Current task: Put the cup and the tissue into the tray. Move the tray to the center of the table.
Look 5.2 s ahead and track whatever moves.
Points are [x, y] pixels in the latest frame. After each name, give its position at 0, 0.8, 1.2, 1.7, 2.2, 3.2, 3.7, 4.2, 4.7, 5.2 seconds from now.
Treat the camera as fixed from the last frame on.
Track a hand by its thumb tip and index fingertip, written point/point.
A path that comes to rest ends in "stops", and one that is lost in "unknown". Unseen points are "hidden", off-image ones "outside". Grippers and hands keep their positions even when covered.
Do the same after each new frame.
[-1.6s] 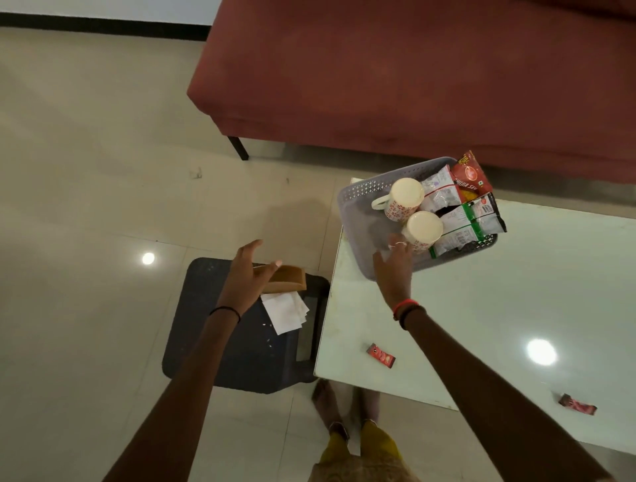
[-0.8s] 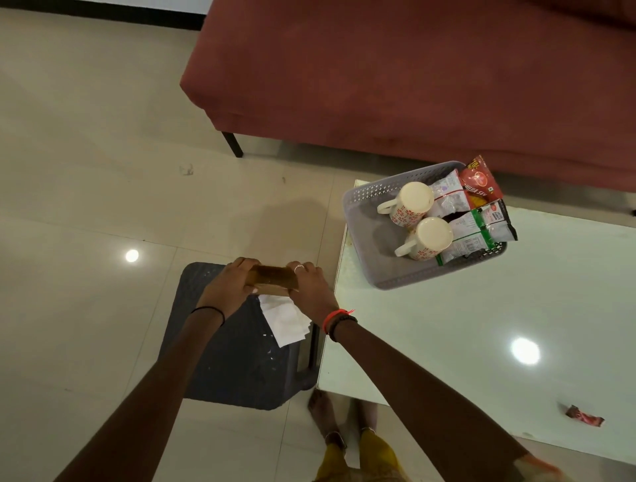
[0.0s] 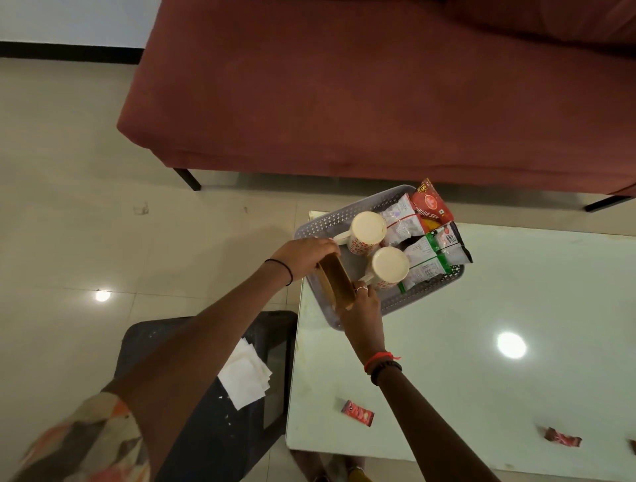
white tissues: [244, 374] [244, 374] [244, 374] [244, 367] [285, 303] [334, 252] [338, 275] stops
gray perforated plastic tray: [379, 256] [379, 256] [379, 256] [379, 256] [379, 256] [379, 256] [379, 256] [376, 256] [375, 262] [382, 307]
left hand: [320, 261]/[339, 249] [290, 248]/[299, 222] [211, 356]/[203, 354] [237, 373]/[227, 367] [271, 298]/[265, 301] [321, 244]/[322, 233] [309, 261]/[295, 265] [319, 292]/[318, 292] [310, 286]/[311, 289] [298, 319]/[299, 319]
right hand: [337, 302]/[351, 287] [347, 293]/[358, 279] [262, 348]/[273, 326] [243, 375]/[266, 353] [289, 319]/[298, 314] [350, 264]/[347, 258] [394, 253]/[391, 253] [450, 216]/[439, 236] [452, 222]/[444, 232] [461, 292]/[457, 296]

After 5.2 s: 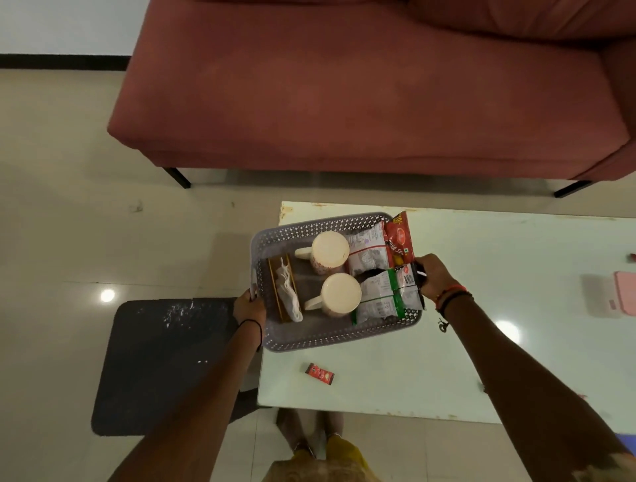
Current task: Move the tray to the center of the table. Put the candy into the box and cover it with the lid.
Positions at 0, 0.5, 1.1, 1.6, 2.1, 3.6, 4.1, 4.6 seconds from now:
gray perforated plastic tray: [336, 281] [355, 356] [463, 447] [574, 402] [565, 326] [497, 297] stops
left hand: [260, 292]/[262, 292] [253, 368]/[256, 370] [331, 444]/[326, 419] [451, 381]/[437, 369] [475, 313]/[461, 308] [458, 343]/[438, 343] [605, 390]/[604, 386] [601, 331]/[592, 317]
right hand: [407, 267]/[404, 270] [467, 331]/[456, 337] [624, 444]/[634, 461] outside outside [635, 341]/[618, 327] outside outside

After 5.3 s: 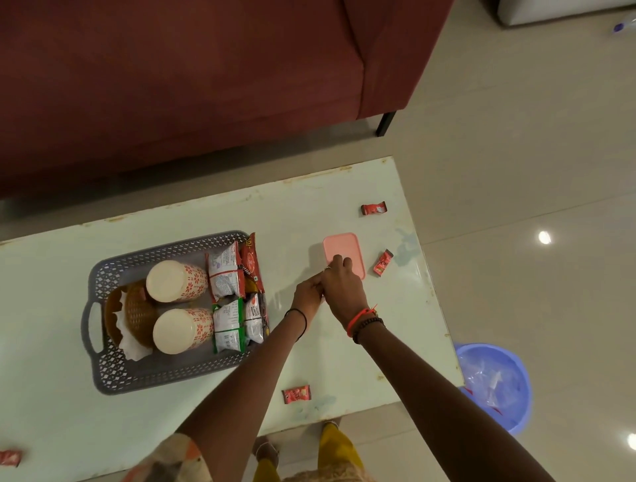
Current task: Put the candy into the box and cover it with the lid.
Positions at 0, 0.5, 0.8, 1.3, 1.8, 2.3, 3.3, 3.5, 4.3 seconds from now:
pink plastic lid: [343, 253] [368, 243] [362, 202] [307, 207] stops
red wrapped candy: [296, 395] [296, 395] [296, 395] [296, 395] [296, 395] [296, 395] [324, 343] [327, 299] [333, 263]
red wrapped candy: [383, 262] [383, 262] [383, 262] [383, 262] [383, 262] [383, 262] [383, 262] [379, 258] [362, 241]
small pink wrapped candy: [398, 365] [398, 365] [398, 365] [398, 365] [398, 365] [399, 363] [332, 263] stops
left hand: [326, 284]/[336, 282] [332, 281]/[334, 283] [324, 291]/[323, 291] [321, 320]/[315, 313] [312, 364]/[313, 355] [299, 396]/[298, 378] [323, 345]/[327, 336] [323, 302]/[318, 301] [326, 295]/[319, 286]
right hand: [341, 283]/[332, 278] [385, 261]/[382, 255] [378, 225]/[378, 213] [333, 211]/[325, 208] [381, 277]/[379, 276] [394, 371]/[401, 354] [346, 256]/[346, 253] [375, 259]/[373, 255] [356, 253]/[361, 240]

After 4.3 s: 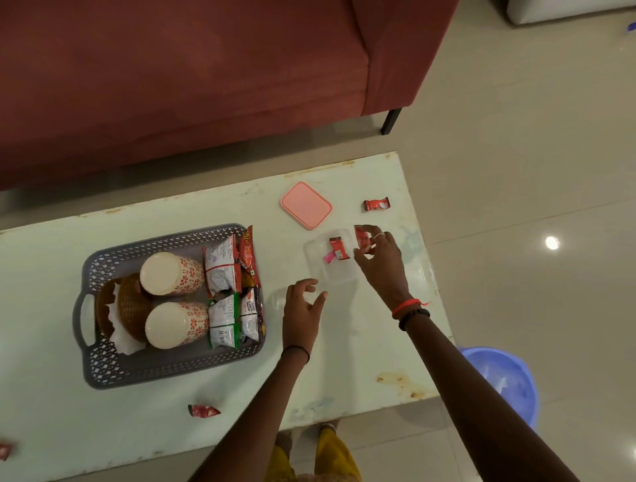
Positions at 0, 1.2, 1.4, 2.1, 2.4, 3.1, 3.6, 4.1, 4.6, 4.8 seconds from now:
red wrapped candy: [4, 451] [4, 451] [4, 451] [4, 451] [4, 451] [4, 451] [4, 451] outside [252, 299] [320, 267]
red wrapped candy: [204, 410] [231, 401] [301, 383] [342, 265] [344, 267] hidden hidden hidden hidden hidden
red wrapped candy: [364, 238] [341, 248] [341, 248] [341, 248] [341, 248] hidden hidden hidden hidden hidden
red wrapped candy: [376, 204] [376, 204] [374, 204] [373, 207] [353, 231] hidden hidden hidden hidden hidden
left hand: [325, 293]/[317, 283] [240, 396]/[230, 397] [318, 384]/[307, 374] [339, 257]/[318, 236] [316, 253]/[302, 238] [39, 404]/[41, 395] outside outside [250, 307]/[244, 307] [323, 278]/[314, 280]
right hand: [357, 250]/[362, 236] [387, 222]/[381, 207] [388, 221]/[377, 199] [377, 211]/[376, 204] [350, 237]/[353, 233] [235, 333]/[232, 323] [116, 446]/[111, 439] [124, 404]/[117, 397] [303, 288]/[300, 283] [344, 269]/[340, 264]

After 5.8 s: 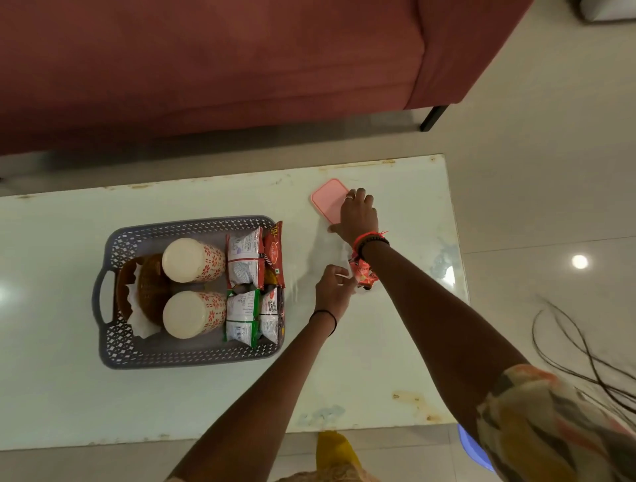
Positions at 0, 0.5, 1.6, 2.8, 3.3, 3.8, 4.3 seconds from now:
pink plastic lid: [333, 202] [397, 220] [367, 264] stops
left hand: [357, 276]/[348, 275] [353, 283]/[345, 271] [353, 284]/[345, 237] [354, 270]/[354, 234] [350, 271]/[352, 237] [352, 276]/[347, 233] [359, 295]/[336, 269]
right hand: [329, 228]/[355, 192] [402, 232]/[401, 232] [389, 275]/[388, 279] [391, 240]/[382, 239] [389, 287]/[385, 275] [391, 292]/[387, 278] [389, 291]/[390, 270]

